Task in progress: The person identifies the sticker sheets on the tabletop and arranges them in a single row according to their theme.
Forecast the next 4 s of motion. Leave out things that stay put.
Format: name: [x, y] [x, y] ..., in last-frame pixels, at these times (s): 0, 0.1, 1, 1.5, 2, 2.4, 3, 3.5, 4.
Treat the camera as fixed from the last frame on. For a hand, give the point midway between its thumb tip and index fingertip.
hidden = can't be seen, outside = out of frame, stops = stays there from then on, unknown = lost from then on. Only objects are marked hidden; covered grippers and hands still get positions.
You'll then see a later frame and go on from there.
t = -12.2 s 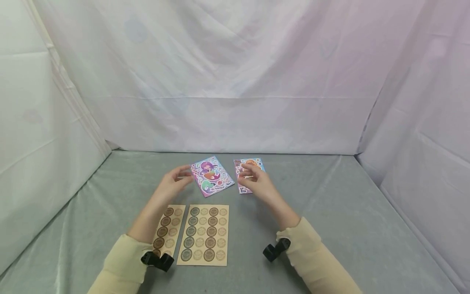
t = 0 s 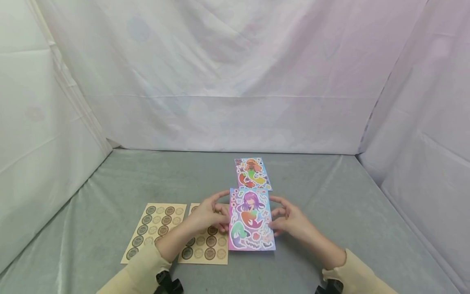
purple-haired mermaid sticker sheet: [251, 219] [251, 221] [252, 227] [252, 229] stops
left hand: [230, 207] [231, 208] [232, 215] [233, 216] stops
right hand: [270, 212] [271, 213] [270, 218] [270, 220] stops

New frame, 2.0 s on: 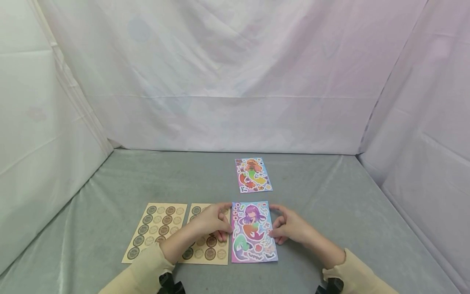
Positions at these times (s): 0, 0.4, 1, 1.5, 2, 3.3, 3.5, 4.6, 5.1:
left hand: [233, 218] [234, 218] [235, 218] [235, 218] [236, 217] [235, 202] [235, 199] [235, 181] [234, 175]
right hand: [269, 221] [269, 222] [268, 222] [269, 222] [268, 221] [275, 204] [275, 200] [277, 182] [277, 176]

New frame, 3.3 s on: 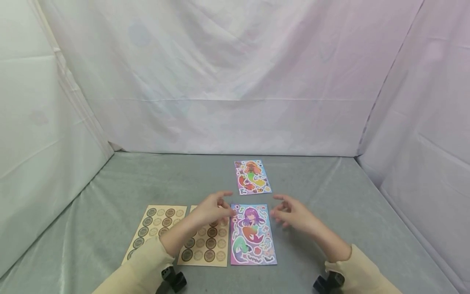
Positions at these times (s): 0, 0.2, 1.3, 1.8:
left hand: [235, 204] [234, 201] [234, 183] [234, 177]
right hand: [273, 206] [274, 202] [276, 184] [276, 178]

